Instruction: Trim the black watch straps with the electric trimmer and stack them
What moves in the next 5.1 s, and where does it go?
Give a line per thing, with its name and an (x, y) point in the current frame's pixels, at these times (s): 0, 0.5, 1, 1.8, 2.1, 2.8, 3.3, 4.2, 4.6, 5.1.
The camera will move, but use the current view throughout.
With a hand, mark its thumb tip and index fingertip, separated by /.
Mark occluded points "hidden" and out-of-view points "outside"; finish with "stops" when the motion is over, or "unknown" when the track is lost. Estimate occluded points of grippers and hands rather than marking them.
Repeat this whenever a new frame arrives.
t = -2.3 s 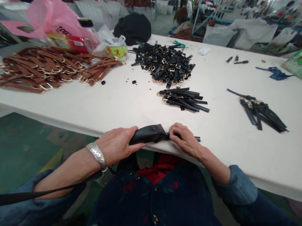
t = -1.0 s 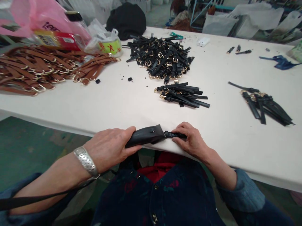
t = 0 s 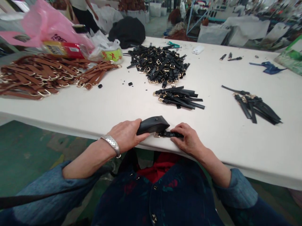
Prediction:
black electric trimmer: (151, 125) (155, 135) (151, 121) (147, 131) (142, 133) (142, 133) (142, 132) (130, 132) stops
black watch strap with gold buckle: (175, 134) (179, 134) (175, 134) (175, 133) (173, 133) (174, 132) (172, 133) (236, 107) stops
black watch strap with gold buckle: hidden hidden hidden hidden hidden hidden hidden (178, 100) (174, 97) (166, 118)
left hand: (147, 134)/(139, 130) (151, 143)/(142, 138) (149, 131)/(140, 126) (143, 140)/(136, 136) (138, 144)/(129, 141) (139, 142)/(132, 138) (139, 141)/(132, 138) (126, 140)/(119, 141) stops
right hand: (174, 138)/(171, 133) (176, 137)/(173, 134) (178, 137)/(175, 133) (174, 137)/(174, 134) (173, 137)/(173, 133) (171, 136)/(170, 132) (170, 137)/(168, 134) (174, 101)/(173, 99) (171, 99)/(171, 96) (160, 118)/(158, 115)

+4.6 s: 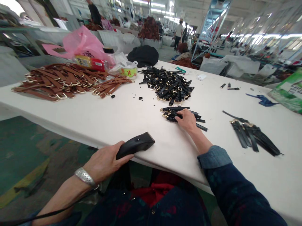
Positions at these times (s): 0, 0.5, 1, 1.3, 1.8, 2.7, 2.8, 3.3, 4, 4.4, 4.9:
black electric trimmer: (136, 144) (136, 145) (151, 144) (155, 142) (152, 144) (153, 144) (155, 143) (154, 142) (159, 140) (154, 141) (158, 138)
black watch strap with gold buckle: (180, 116) (172, 135) (180, 149) (181, 150) (181, 151) (180, 148) (179, 148) (178, 148) (182, 150) stops
left hand: (132, 154)/(125, 153) (132, 155)/(125, 153) (148, 153)/(139, 147) (153, 150)/(143, 145) (149, 152)/(139, 147) (148, 152)/(139, 146) (150, 151)/(142, 144) (150, 151)/(142, 144) (156, 147)/(147, 142) (150, 147)/(143, 142) (155, 145)/(147, 140)
right hand: (177, 117)/(177, 115) (167, 135)/(165, 131) (174, 150)/(173, 146) (177, 152)/(176, 149) (177, 153)/(173, 147) (173, 144)/(172, 148) (173, 144)/(172, 147) (174, 141)/(173, 145) (174, 148)/(174, 144) (173, 151)/(173, 148) (174, 152)/(175, 148)

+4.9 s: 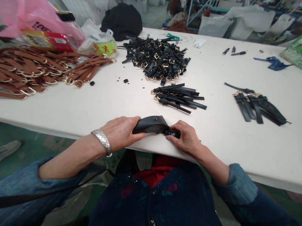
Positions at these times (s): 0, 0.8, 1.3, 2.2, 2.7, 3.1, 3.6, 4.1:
black electric trimmer: (150, 125) (154, 124) (156, 135) (162, 129) (157, 132) (168, 126) (157, 134) (160, 130)
black watch strap with gold buckle: (176, 134) (181, 135) (182, 137) stops
left hand: (146, 134)/(138, 129) (149, 132)/(140, 128) (148, 144)/(140, 139) (158, 139)/(149, 130) (155, 141)/(144, 134) (166, 134)/(156, 126) (154, 142)/(142, 136) (158, 138)/(147, 131)
right hand: (170, 136)/(170, 132) (178, 137)/(177, 135) stops

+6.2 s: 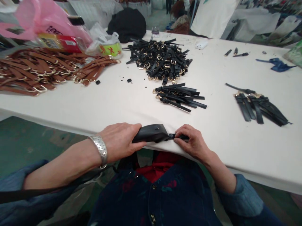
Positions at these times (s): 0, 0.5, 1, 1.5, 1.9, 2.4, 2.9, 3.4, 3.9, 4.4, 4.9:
black electric trimmer: (150, 134) (145, 134) (157, 126) (153, 133) (164, 127) (159, 130) (153, 134) (157, 124) (150, 132) (153, 127) (149, 135)
left hand: (146, 143)/(138, 137) (142, 143)/(134, 138) (153, 134)/(145, 129) (148, 141)/(139, 136) (159, 132)/(151, 128) (155, 137)/(146, 134) (149, 141)/(141, 137) (154, 133)/(145, 129) (145, 141)/(137, 138) (149, 135)/(141, 132) (145, 145)/(138, 140)
right hand: (177, 139)/(176, 140) (178, 140)/(177, 140) (178, 140)/(179, 141) (178, 140)/(180, 140) (178, 140)/(183, 138) (178, 140)/(182, 138) (178, 140)/(182, 137) (177, 141)/(177, 133) (178, 140)/(178, 136) (178, 140)/(179, 136) (178, 140)/(177, 134)

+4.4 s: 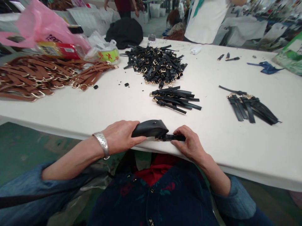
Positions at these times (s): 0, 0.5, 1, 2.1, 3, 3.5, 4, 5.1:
black electric trimmer: (150, 129) (147, 137) (142, 139) (128, 134) (132, 132) (147, 127) (143, 132) (147, 131)
black watch strap with gold buckle: (172, 107) (172, 107) (172, 107) (172, 107) (170, 130) (172, 130) (172, 131) (176, 135)
left hand: (146, 136)/(139, 134) (142, 147)/(135, 142) (137, 150)/(131, 146) (123, 144)/(117, 142) (128, 142)/(121, 141) (145, 135)/(134, 132) (138, 141)/(128, 137) (141, 137)/(137, 132)

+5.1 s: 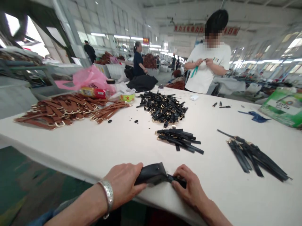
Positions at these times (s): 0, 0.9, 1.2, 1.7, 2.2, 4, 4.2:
black electric trimmer: (151, 174) (160, 167) (153, 165) (145, 177) (151, 173) (150, 171) (148, 173)
black watch strap with gold buckle: (181, 182) (180, 177) (177, 177) (180, 184) (179, 185) (181, 183) (179, 185)
left hand: (145, 181)/(141, 173) (155, 177)/(149, 169) (148, 175)/(139, 169) (139, 190)/(129, 183) (146, 186)/(137, 180) (145, 182)/(137, 179) (144, 183)/(136, 179)
right hand: (177, 182)/(175, 180) (177, 179)/(177, 177) (177, 179)/(175, 178) (174, 187)/(174, 189) (174, 187)/(175, 189) (171, 181)/(170, 183) (171, 179)/(171, 183)

